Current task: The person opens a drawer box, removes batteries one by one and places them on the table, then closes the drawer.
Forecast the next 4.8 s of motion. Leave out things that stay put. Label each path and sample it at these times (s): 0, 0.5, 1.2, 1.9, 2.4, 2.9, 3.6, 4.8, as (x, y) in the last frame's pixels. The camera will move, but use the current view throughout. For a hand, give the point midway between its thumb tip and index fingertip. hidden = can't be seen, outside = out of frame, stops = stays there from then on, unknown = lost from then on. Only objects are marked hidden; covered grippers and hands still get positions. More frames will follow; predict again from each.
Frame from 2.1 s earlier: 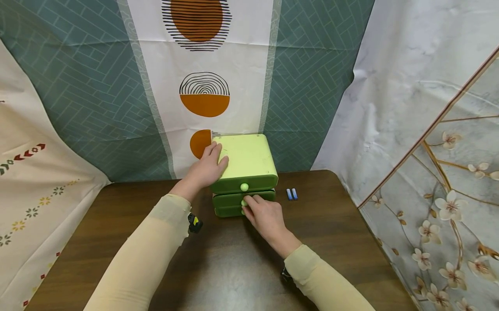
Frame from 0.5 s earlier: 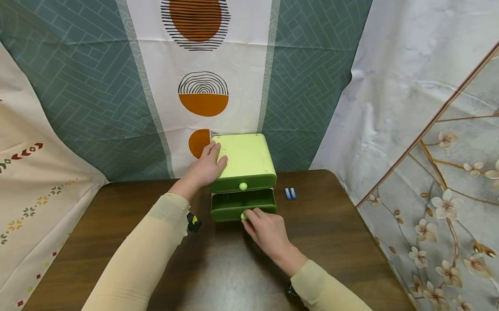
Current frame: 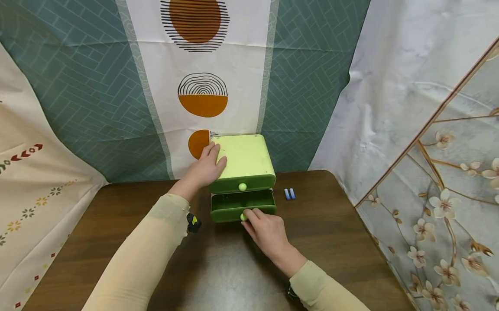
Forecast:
green drawer with round knob: (242, 207) (242, 208) (243, 212) (243, 215) (243, 217) stops
right hand: (241, 221) (241, 221) (242, 229) (244, 235) (244, 239) (244, 242) (241, 243) (240, 219)

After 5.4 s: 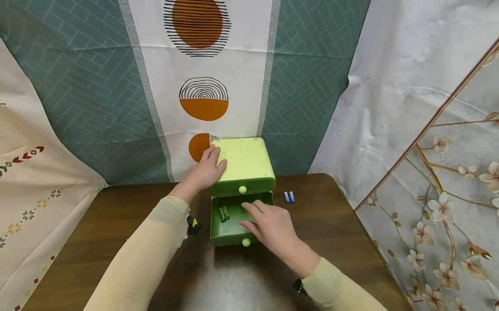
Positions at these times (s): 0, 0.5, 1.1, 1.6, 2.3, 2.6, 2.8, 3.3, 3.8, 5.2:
right hand: (238, 215) (234, 212) (229, 213) (227, 213) (225, 215) stops

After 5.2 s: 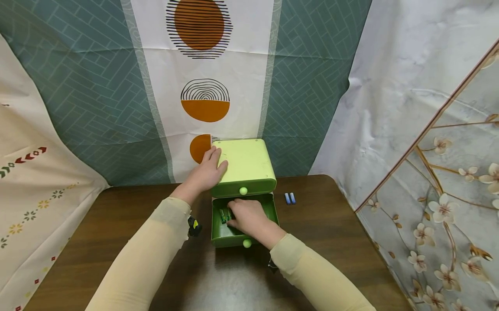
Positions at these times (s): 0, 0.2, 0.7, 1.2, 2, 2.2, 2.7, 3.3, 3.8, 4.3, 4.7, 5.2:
green battery: (229, 214) (230, 214) (232, 215) (236, 216) (242, 217) (244, 217) (250, 216) (262, 215) (272, 213) (281, 213) (286, 215) (290, 218)
right hand: (225, 218) (226, 217) (228, 218) (232, 220) (238, 220) (240, 220) (246, 218) (259, 219) (269, 216) (278, 216) (283, 217) (288, 222)

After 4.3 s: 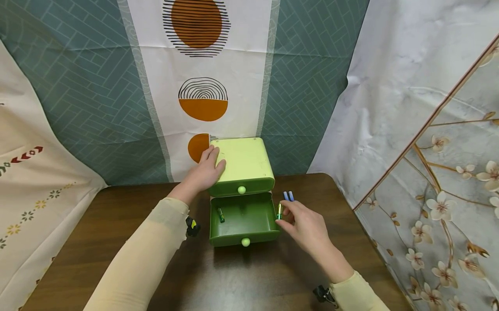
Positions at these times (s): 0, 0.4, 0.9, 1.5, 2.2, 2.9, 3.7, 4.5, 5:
green battery: (279, 212) (285, 214) (289, 217) (294, 225) (296, 228) (295, 227) (290, 218) (288, 215) (288, 214)
right hand: (277, 215) (282, 216) (287, 221) (291, 228) (293, 231) (292, 230) (288, 221) (285, 216) (285, 216)

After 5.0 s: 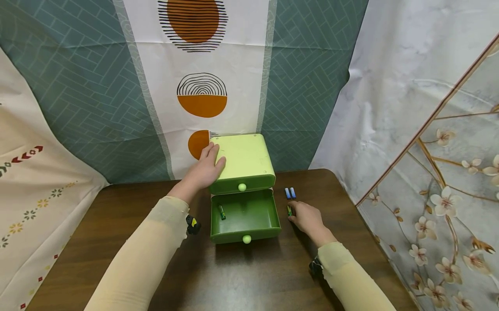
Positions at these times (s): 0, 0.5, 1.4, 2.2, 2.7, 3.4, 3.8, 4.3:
right hand: (287, 213) (287, 213) (287, 212) (288, 212) (290, 211) (280, 207) (267, 211) (256, 211)

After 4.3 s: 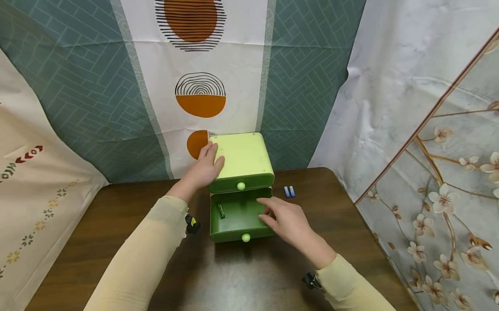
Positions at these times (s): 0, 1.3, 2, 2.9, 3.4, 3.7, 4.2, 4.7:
right hand: (255, 210) (233, 213) (225, 212) (217, 214) stops

